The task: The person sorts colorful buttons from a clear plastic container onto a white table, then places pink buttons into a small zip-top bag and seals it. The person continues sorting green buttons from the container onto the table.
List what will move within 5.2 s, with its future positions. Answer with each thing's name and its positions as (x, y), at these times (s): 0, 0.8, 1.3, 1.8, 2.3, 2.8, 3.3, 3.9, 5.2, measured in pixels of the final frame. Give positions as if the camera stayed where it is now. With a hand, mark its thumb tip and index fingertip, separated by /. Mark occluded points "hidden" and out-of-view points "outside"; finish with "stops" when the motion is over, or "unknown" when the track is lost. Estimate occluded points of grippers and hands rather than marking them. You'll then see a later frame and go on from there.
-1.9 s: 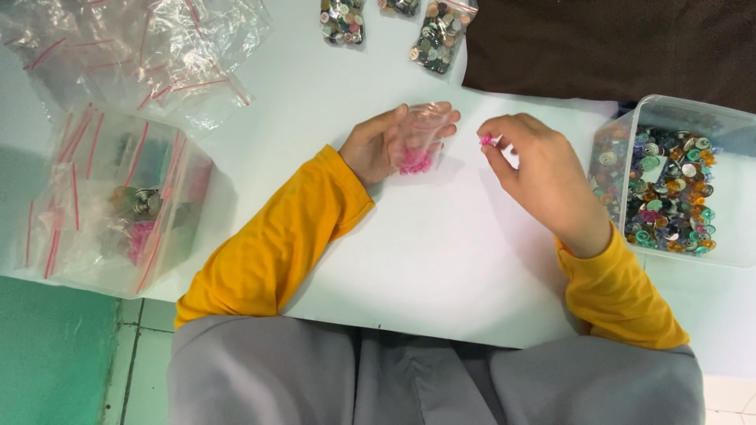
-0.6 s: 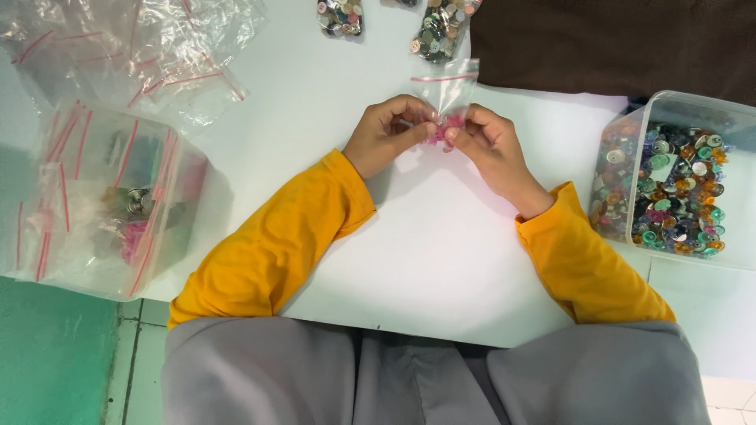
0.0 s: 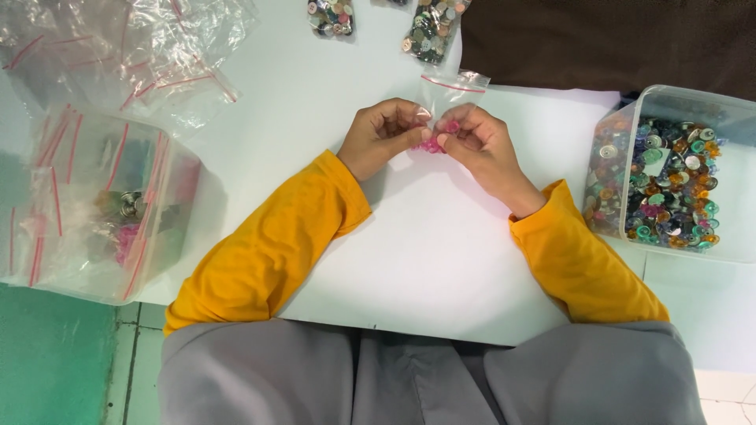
left hand: (430, 135)/(430, 120) (426, 150)/(426, 133) (429, 147)/(424, 129) (438, 146)/(437, 128) (436, 143)/(435, 126) (433, 138)/(432, 126) (438, 141)/(435, 128) (431, 148)/(427, 137) (425, 138)/(423, 139)
right hand: (435, 137)/(437, 127) (435, 142)/(437, 127) (442, 135)/(442, 137) (445, 136)/(444, 132) (434, 148)/(439, 123) (441, 138)/(444, 137) (451, 139)/(456, 146) (439, 142)/(448, 149) (440, 145)/(440, 128)

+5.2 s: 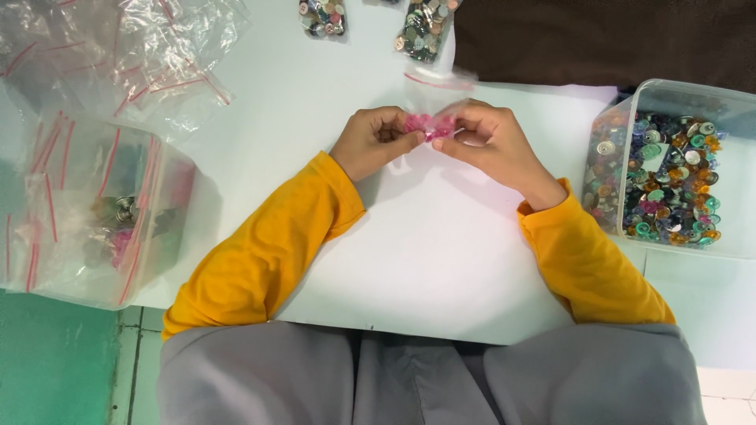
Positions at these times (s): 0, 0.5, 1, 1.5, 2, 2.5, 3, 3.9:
small zip-top bag of pink buttons: (435, 106) (439, 91) (440, 99) (440, 111) (439, 114) (443, 112) (445, 119) (443, 109)
left hand: (420, 137)/(418, 138) (424, 131)/(422, 108) (426, 130)/(424, 123) (425, 135)/(429, 124) (429, 138)/(429, 132) (429, 145)/(426, 124) (431, 144)/(427, 120) (430, 146)/(424, 116)
right hand: (434, 144)/(433, 127) (454, 117)/(450, 107) (456, 115)/(453, 114) (447, 123)/(441, 123) (438, 138)/(437, 130) (439, 136)/(437, 130) (439, 135)/(437, 127) (443, 133)/(438, 114)

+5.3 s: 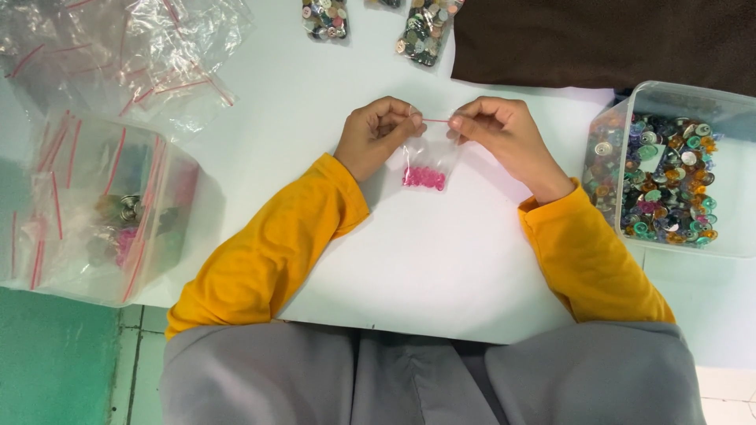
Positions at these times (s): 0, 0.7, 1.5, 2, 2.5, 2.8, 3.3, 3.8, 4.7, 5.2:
small zip-top bag of pink buttons: (429, 153) (429, 156) (430, 157) (430, 156) (428, 164) (430, 152) (427, 127) (430, 119) (271, 167) (71, 243)
left hand: (419, 121)/(421, 119) (420, 125)/(420, 120) (421, 125)/(420, 132) (426, 130)/(423, 129) (424, 132)/(426, 131) (423, 130)/(423, 132) (417, 127)/(424, 115) (419, 140)/(419, 132) (264, 204)/(260, 198) (59, 295)/(41, 297)
right hand: (451, 121)/(451, 127) (445, 126)/(446, 128) (442, 128)/(442, 135) (450, 120)/(444, 131) (435, 133)/(434, 130) (446, 124)/(439, 125) (433, 136)/(433, 126) (430, 137)/(429, 123) (265, 201)/(269, 197) (44, 287)/(38, 279)

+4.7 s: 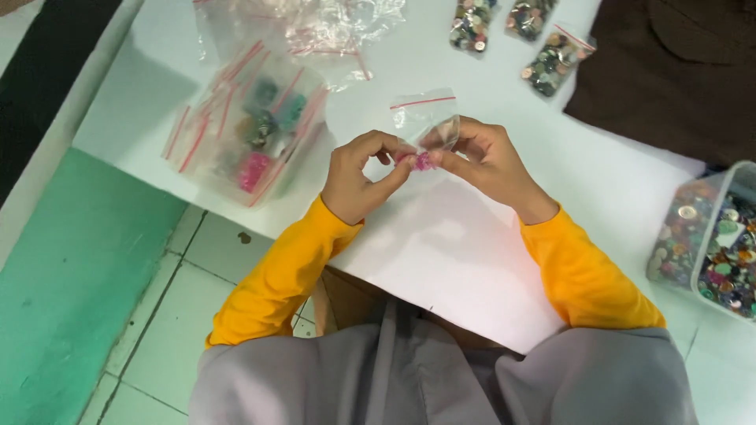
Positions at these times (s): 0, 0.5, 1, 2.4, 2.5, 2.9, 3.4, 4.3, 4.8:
small zip-top bag of pink buttons: (424, 132) (257, 138) (253, 167) (262, 171) (260, 171) (259, 173) (254, 183) (254, 174) (254, 174)
left hand: (411, 160)/(411, 153) (244, 175)/(229, 173) (248, 188)/(226, 206) (219, 172)/(219, 192) (220, 176)/(222, 183) (232, 188)/(227, 180) (256, 210)/(243, 200) (368, 179)/(358, 168) (483, 169)/(486, 153)
right hand: (425, 155)/(426, 154) (252, 161)/(248, 154) (236, 160)/(226, 161) (273, 167)/(267, 174) (262, 161)/(261, 171) (256, 180)/(260, 178) (241, 188)/(240, 183) (367, 173)/(360, 157) (504, 171)/(507, 153)

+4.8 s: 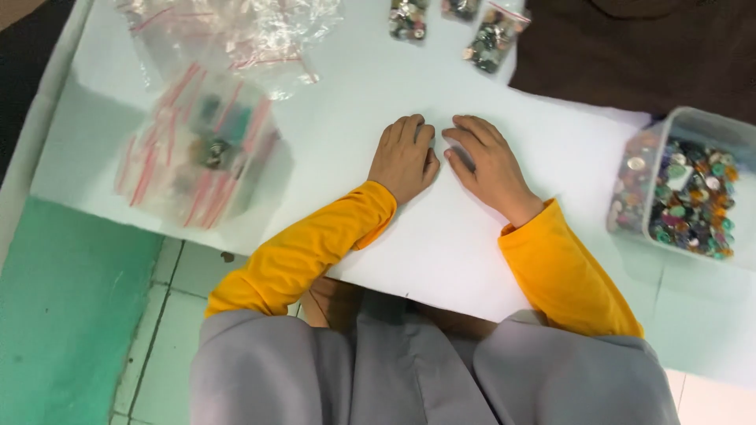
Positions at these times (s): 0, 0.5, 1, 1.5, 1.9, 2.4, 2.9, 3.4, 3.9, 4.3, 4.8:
left hand: (430, 151)/(430, 135) (551, 210)/(563, 189) (663, 224)/(695, 188) (639, 181)/(656, 181) (652, 171)/(700, 154) (648, 177)/(665, 178) (633, 179)/(659, 176) (649, 171)/(680, 168) (711, 177)/(728, 175) (716, 186)/(738, 177) (693, 185)/(735, 166)
right hand: (446, 150)/(446, 132) (573, 213)/(580, 194) (729, 234)/(749, 208) (688, 203)/(699, 185) (741, 188)/(740, 172) (710, 196)/(709, 186) (698, 207)/(709, 182) outside/(752, 174) (749, 186)/(753, 179) (744, 187)/outside outside

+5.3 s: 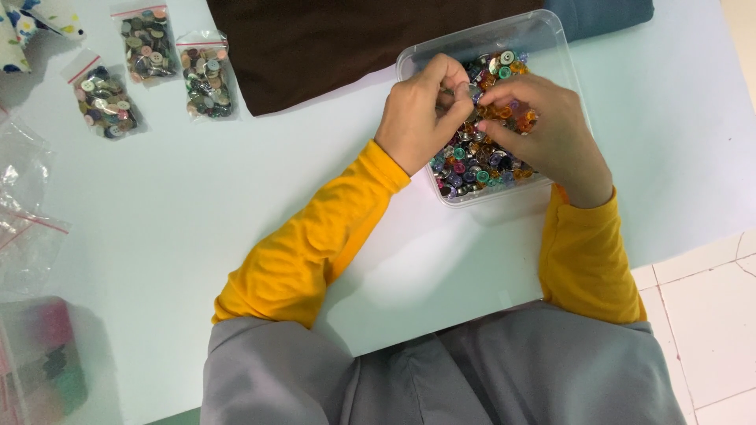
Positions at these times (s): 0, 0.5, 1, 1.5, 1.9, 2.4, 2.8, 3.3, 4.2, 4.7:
left hand: (462, 92)/(460, 89) (470, 99)/(469, 96) (472, 102)/(490, 84) (481, 118)/(490, 93) (363, 163)/(360, 158) (288, 183)/(280, 183) (287, 178)/(285, 171) (288, 177)/(285, 165) (452, 147)/(465, 127) (453, 134)/(461, 101)
right hand: (479, 124)/(482, 105) (496, 110)/(487, 102) (478, 128)/(480, 131) (491, 107)/(483, 100) (431, 195)/(427, 202) (310, 171)/(305, 173) (312, 174)/(306, 174) (311, 167)/(303, 165) (472, 142)/(467, 122) (477, 129)/(476, 108)

